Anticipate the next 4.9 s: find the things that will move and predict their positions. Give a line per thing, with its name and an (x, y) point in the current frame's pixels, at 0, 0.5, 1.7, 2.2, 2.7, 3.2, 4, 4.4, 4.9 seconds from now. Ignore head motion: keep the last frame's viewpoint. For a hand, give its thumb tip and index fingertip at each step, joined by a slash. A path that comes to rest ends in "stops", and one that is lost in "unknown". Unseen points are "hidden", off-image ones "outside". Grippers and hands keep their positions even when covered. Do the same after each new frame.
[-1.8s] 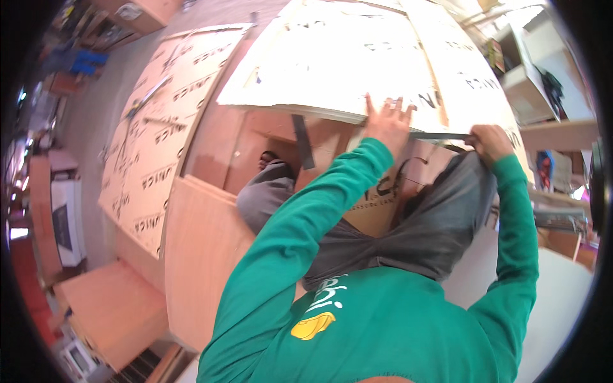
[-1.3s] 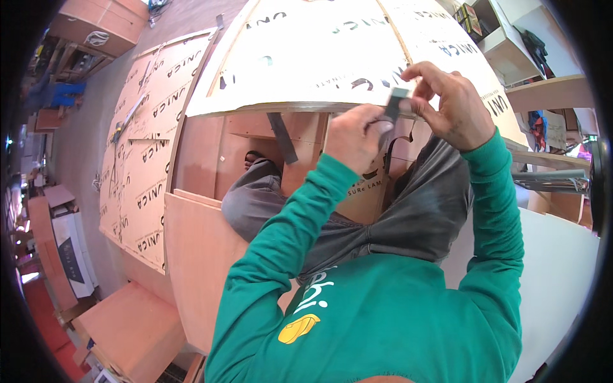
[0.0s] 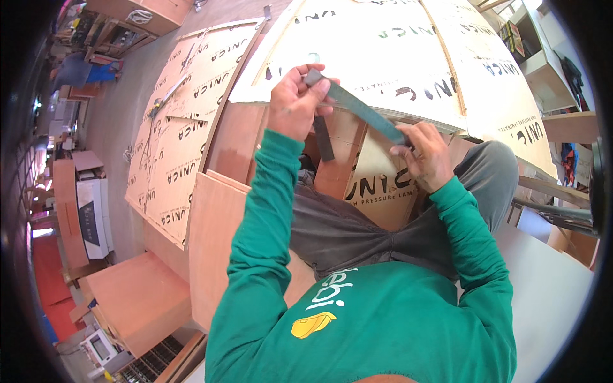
flat metal file: (359, 108) (373, 93) (346, 100) (348, 92) (336, 99) (332, 93) (317, 97) (327, 87) (313, 99)
left hand: (323, 76)/(325, 72) (342, 68)/(342, 64) (312, 84)/(314, 82) (327, 73)/(324, 69) (303, 80)/(302, 76) (305, 71)/(303, 67) (285, 85)/(285, 82) (305, 59)/(307, 57) (283, 82)/(282, 77)
right hand: (397, 149)/(399, 129) (399, 120)/(404, 103) (380, 118)/(389, 94) (372, 118)/(386, 92) (366, 118)/(385, 95) (357, 115)/(377, 91) (352, 116)/(373, 94) stops

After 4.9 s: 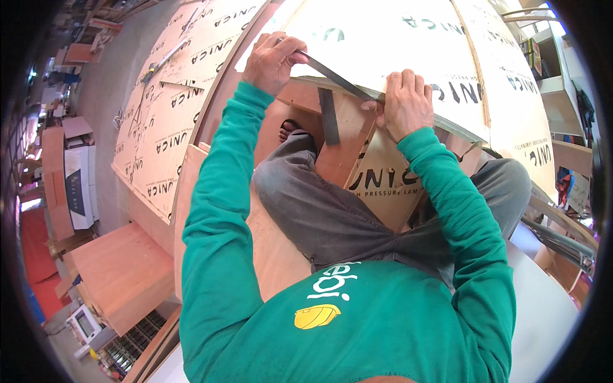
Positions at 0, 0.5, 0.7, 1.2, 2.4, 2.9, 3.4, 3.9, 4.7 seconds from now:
flat metal file: (333, 77) (332, 70) (329, 64) (322, 71) (307, 70) (304, 67) (297, 54) (289, 62) (280, 61)
left hand: (301, 53)/(302, 47) (304, 47)/(300, 41) (304, 35)/(301, 30) (293, 45)/(290, 41) (279, 44)/(276, 39) (275, 50)/(269, 45) (270, 28)/(269, 24) (262, 38)/(258, 33) (253, 42)/(250, 39)
right hand: (370, 102)/(395, 82) (366, 96)/(389, 77) (353, 96)/(381, 76) (359, 97)/(384, 76) (340, 98)/(366, 70) (342, 95)/(364, 69) (323, 87)/(350, 65) (324, 90)/(350, 63) (316, 87)/(340, 63)

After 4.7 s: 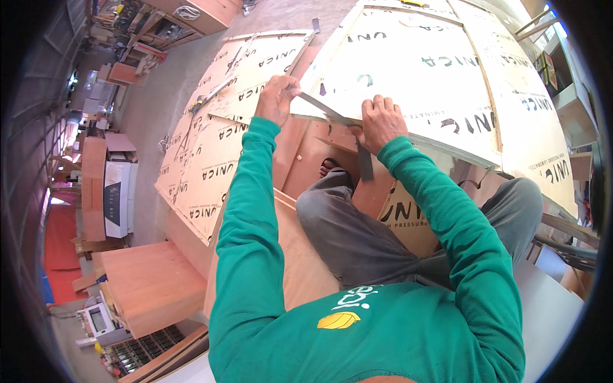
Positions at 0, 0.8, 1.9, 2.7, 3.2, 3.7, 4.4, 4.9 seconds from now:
flat metal file: (322, 106) (314, 106) (302, 101) (304, 109) (298, 104) (293, 100) stops
left hand: (299, 89)/(296, 86) (294, 87)/(288, 84) (280, 81)/(279, 78) (282, 91)/(278, 89) (280, 90)/(274, 87) (271, 66)/(266, 76) (265, 76)/(265, 81) (261, 72)/(260, 78)
right hand: (352, 129)/(371, 107) (344, 127)/(363, 103) (328, 123)/(350, 101) (331, 127)/(349, 103) (327, 124)/(343, 100) (324, 125)/(338, 99) stops

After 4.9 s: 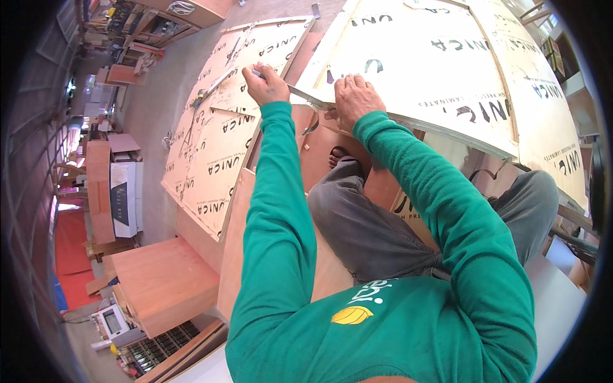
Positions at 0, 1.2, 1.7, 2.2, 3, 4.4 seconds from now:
flat metal file: (295, 91) (294, 96) (299, 89) (296, 93) (297, 95) (312, 115)
left hand: (261, 62)/(261, 69) (263, 72)/(265, 78) (262, 57)/(264, 65) (261, 66)/(264, 73) (263, 71)/(264, 76) (269, 105)/(278, 109)
right hand: (331, 117)/(345, 88) (335, 114)/(345, 89) (331, 116)/(346, 86) (332, 114)/(346, 89) (338, 114)/(348, 88) (343, 121)/(347, 89)

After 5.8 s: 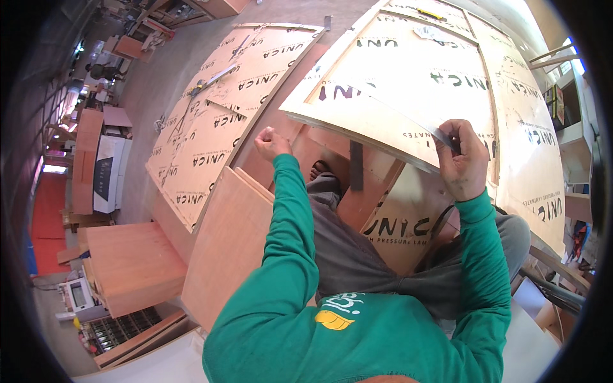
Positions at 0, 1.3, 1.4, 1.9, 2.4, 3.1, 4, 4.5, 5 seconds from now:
flat metal file: (407, 115) (404, 111) (406, 111) (426, 128) (381, 103) (332, 100) (335, 105) (320, 109) (321, 107)
left hand: (269, 126)/(269, 129) (329, 121)/(331, 115) (347, 137)/(348, 130) (314, 110)/(324, 107) (274, 118)/(280, 116) (320, 52)/(312, 62) (324, 54)/(318, 57) (289, 66)/(290, 74) (297, 64)/(294, 69)
right hand: (443, 137)/(446, 133) (439, 133)/(444, 130) (440, 133)/(445, 129) (439, 135)/(442, 133) (408, 145)/(411, 141) (359, 137)/(371, 110) (352, 135)/(364, 117) stops

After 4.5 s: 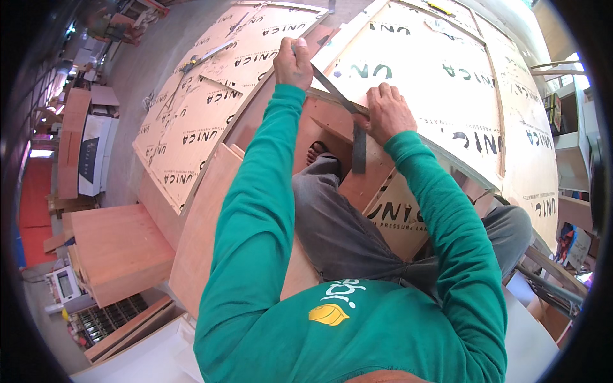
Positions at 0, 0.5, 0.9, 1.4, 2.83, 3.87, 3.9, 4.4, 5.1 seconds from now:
flat metal file: (329, 87) (331, 85) (330, 86) (324, 92) (325, 96) (323, 98) (324, 99) (323, 96) (317, 92)
left hand: (301, 39)/(299, 49) (311, 38)/(304, 44) (307, 38)/(304, 45) (296, 50)/(293, 57) (284, 61)/(287, 67) (288, 55)/(295, 72) (288, 56)/(295, 73) (285, 60)/(294, 72) (283, 48)/(291, 58)

